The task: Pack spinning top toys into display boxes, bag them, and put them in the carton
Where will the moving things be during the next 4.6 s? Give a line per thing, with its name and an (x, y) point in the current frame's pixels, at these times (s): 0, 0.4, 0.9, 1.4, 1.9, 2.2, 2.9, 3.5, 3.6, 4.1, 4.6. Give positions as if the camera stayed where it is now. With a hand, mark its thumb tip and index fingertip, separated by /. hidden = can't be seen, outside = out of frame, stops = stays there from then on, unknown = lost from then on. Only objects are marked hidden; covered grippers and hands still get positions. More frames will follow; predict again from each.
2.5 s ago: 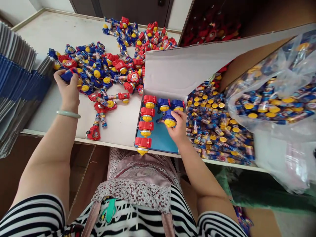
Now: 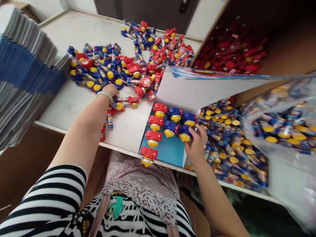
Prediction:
blue spinning top toy: hidden (116, 75) (205, 137) (191, 150) (177, 145) (167, 140) stops
blue spinning top toy: (97, 86) (97, 86) (97, 86) (96, 93) (92, 91) (128, 116) (194, 167) (167, 156) (167, 160) stops
red spinning top toy: (102, 134) (102, 134) (102, 134) (102, 134) (102, 134) (102, 134) (102, 134) (97, 131) (90, 129) (142, 140) (198, 151)
left hand: (130, 82)/(120, 89) (121, 84)/(117, 81) (119, 84)/(120, 82) (101, 99)/(97, 93) (96, 105)/(83, 87) (123, 134)/(122, 108) (128, 119)/(125, 114) (103, 137)/(99, 125) (96, 131)/(94, 123) (112, 121)/(111, 111) (112, 121)/(104, 120)
right hand: (184, 137)/(186, 128) (181, 136)/(195, 119) (182, 139)/(222, 122) (181, 151)/(199, 144) (174, 148)/(179, 139) (168, 147)/(168, 134) (179, 164)/(204, 159) (167, 161)/(170, 148) (176, 163)/(184, 148) unknown

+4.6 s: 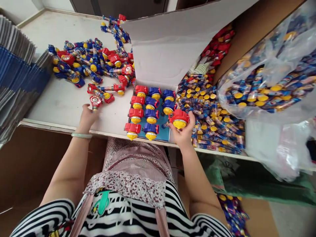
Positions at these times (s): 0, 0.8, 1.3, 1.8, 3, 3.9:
red spinning top toy: (179, 119) (168, 119) stops
red spinning top toy: (96, 101) (118, 89) (161, 91) (177, 133) (167, 132) (167, 132)
left hand: (100, 108)/(92, 108) (109, 106)/(114, 101) (146, 103)/(152, 106) (150, 125)/(153, 120) (124, 51)/(137, 74) (135, 90)/(134, 83)
right hand: (169, 124)/(185, 111) (170, 126)/(169, 115) (153, 109)/(177, 76) (172, 136)/(179, 127) (208, 71)/(186, 75) (177, 100)/(179, 89)

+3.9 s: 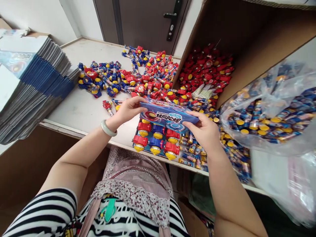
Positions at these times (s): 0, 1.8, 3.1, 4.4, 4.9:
blue spinning top toy: (156, 145) (156, 145) (156, 145) (158, 148) (148, 143)
red spinning top toy: (171, 151) (171, 151) (171, 151) (173, 151) (157, 133)
blue printed display box: (161, 127) (159, 125) (157, 122) (161, 122) (125, 125)
left hand: (148, 109)/(146, 102) (140, 129)/(135, 123) (137, 127)/(141, 119) (144, 92)/(151, 99) (85, 112)/(96, 114)
right hand: (182, 121)/(184, 112) (174, 139)/(177, 126) (179, 142)/(173, 132) (170, 154)/(168, 148) unknown

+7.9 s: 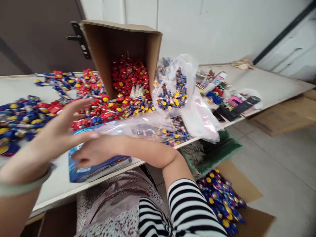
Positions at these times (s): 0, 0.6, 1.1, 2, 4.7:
clear plastic bag: (136, 126) (78, 119) (86, 130) (56, 135) (99, 108)
right hand: (79, 163)/(88, 161) (113, 127)/(113, 122) (114, 136)/(111, 133) (96, 111)/(100, 110) (126, 124)/(126, 118)

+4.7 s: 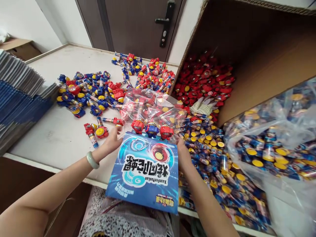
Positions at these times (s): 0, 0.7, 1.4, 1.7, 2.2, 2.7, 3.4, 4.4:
clear plastic bag: (152, 112) (153, 110) (151, 119) (151, 129) (146, 137) (146, 153) (144, 163) (143, 167)
left hand: (126, 137)/(123, 129) (132, 118)/(131, 119) (116, 150)/(119, 149) (114, 156)/(118, 155) (111, 161)/(116, 161) (105, 177)/(109, 177) (107, 178)/(113, 170) unknown
right hand: (171, 144)/(173, 136) (175, 126)/(176, 130) (178, 163)/(174, 165) (177, 184)/(173, 184) (175, 185)/(174, 182) (173, 210)/(169, 212) (166, 195)/(162, 190) (166, 209)/(162, 207)

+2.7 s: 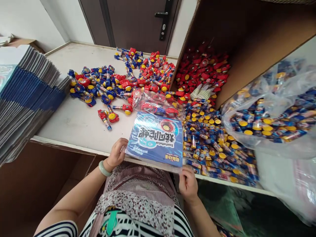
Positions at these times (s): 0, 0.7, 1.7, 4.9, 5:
blue printed display box: (157, 138) (157, 138) (156, 136) (150, 151) (150, 151)
clear plastic bag: (157, 128) (155, 139) (154, 142) (138, 152) (146, 153)
right hand: (181, 170)/(179, 170) (175, 163)/(171, 160) (176, 170)/(172, 170) outside outside/(299, 232)

